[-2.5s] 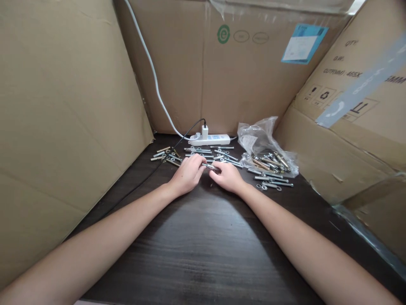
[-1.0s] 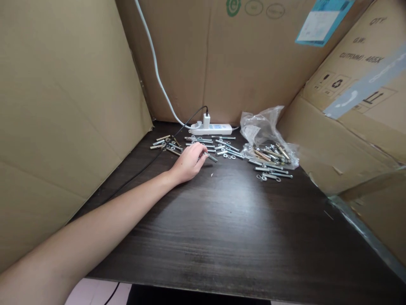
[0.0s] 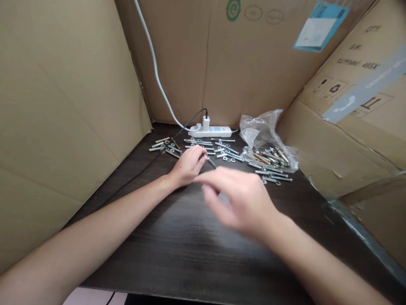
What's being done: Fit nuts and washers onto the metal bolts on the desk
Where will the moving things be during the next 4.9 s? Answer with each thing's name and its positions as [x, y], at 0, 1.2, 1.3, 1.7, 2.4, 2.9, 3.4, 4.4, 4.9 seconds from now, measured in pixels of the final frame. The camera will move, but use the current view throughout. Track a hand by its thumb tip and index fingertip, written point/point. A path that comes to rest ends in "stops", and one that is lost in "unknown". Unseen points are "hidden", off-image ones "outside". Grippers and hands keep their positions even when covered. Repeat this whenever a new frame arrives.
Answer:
silver bolt: [211, 162] [221, 164] [221, 163] [220, 164] [218, 167] [218, 168] [215, 168] [224, 165] [220, 166]
small metal washer: hidden [199, 164] [199, 164] [198, 164] [209, 165] [211, 165] hidden hidden hidden
left hand: [207, 157]/[206, 159] [195, 162]/[197, 161] [196, 163]/[197, 162] [200, 164]/[199, 164] [209, 164]/[207, 167] [212, 166]/[208, 170] [214, 170]/[212, 173] [198, 167]/[197, 161] [203, 169]/[198, 165]
right hand: [226, 223]/[214, 216] [217, 164]/[216, 167] [217, 164]/[216, 167] [216, 165]/[215, 167] [214, 168]/[213, 168] [212, 170]/[210, 171] [214, 164]/[219, 174] [217, 165]/[218, 165] [215, 166]/[215, 168]

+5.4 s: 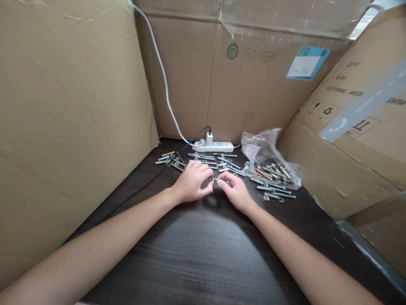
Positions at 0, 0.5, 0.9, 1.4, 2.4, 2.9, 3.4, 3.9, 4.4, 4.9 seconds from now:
left hand: [212, 183]/[210, 182] [214, 184]/[214, 183] [214, 183]/[215, 180] [213, 185]/[216, 179] [216, 172]/[214, 176] [215, 180]/[218, 174] [219, 173]/[215, 179] [218, 172]/[213, 181] [216, 170]/[215, 176] [209, 174]/[216, 168]

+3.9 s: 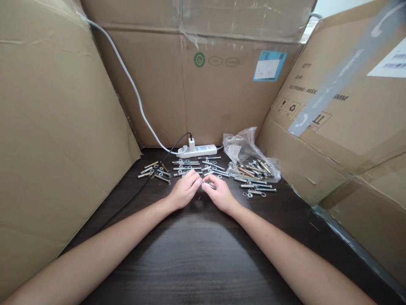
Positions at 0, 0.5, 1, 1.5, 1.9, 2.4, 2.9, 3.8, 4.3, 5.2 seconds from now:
left hand: [201, 179]/[198, 188] [199, 178]/[199, 184] [193, 183]/[199, 176] [198, 186]/[201, 182] [202, 181]/[198, 189] [202, 181]/[198, 191] [202, 181]/[197, 190] [198, 182]/[199, 185] [198, 184]/[200, 186] [202, 186]/[202, 186]

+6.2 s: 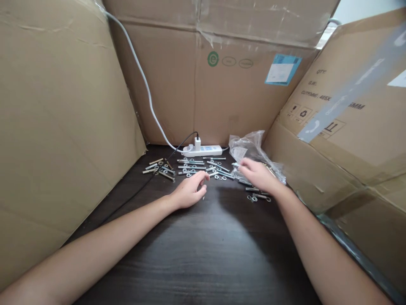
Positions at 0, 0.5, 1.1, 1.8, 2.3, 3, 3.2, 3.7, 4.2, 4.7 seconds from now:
silver bolt: [239, 166] [263, 168] hidden hidden hidden hidden hidden hidden hidden hidden
long metal bolt: [167, 176] [167, 176] [167, 176] [167, 176] [167, 176] [167, 176] [167, 176] [165, 178] [185, 192] [212, 193]
brass-coloured bolt sleeve: [148, 171] [148, 171] [148, 171] [148, 171] [148, 171] [148, 171] [151, 173] [155, 177] [172, 190] [196, 191]
flat silver washer: hidden hidden hidden hidden hidden hidden hidden [161, 180] [177, 196] [197, 208]
left hand: [204, 188]/[209, 183] [204, 191]/[211, 185] [204, 191]/[211, 185] [205, 191]/[211, 186] [204, 191]/[209, 191] [177, 176]/[181, 173] [152, 173]/[158, 167] [156, 179]/[160, 175] [175, 191]/[178, 190] [199, 193]/[205, 190]
right hand: [240, 169]/[239, 172] [261, 169]/[262, 170] [257, 174]/[264, 176] [263, 177]/[267, 178] [259, 176]/[264, 179] [236, 172]/[242, 174] [227, 175]/[231, 175] [169, 183]/[173, 180] [195, 195]/[197, 196] [223, 198]/[221, 198]

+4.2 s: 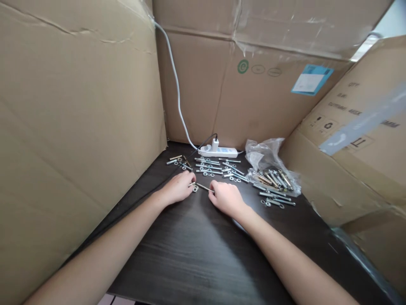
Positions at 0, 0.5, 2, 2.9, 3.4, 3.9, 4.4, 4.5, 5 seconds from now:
long metal bolt: [203, 187] [229, 191] [236, 205] [249, 208] [240, 201] stops
brass-coloured bolt sleeve: [192, 184] [216, 187] [230, 204] [250, 209] [243, 202] stops
flat silver washer: [195, 190] [214, 204] stops
left hand: [193, 185]/[196, 185] [217, 189]/[223, 188] [232, 209]/[237, 197] [214, 197]/[214, 196] [210, 198]/[210, 198] [208, 196]/[212, 197] [208, 194]/[209, 194] stops
right hand: [212, 191]/[213, 192] [239, 197]/[237, 197] [228, 207]/[223, 207] [236, 202]/[248, 213] [235, 202]/[243, 211] stops

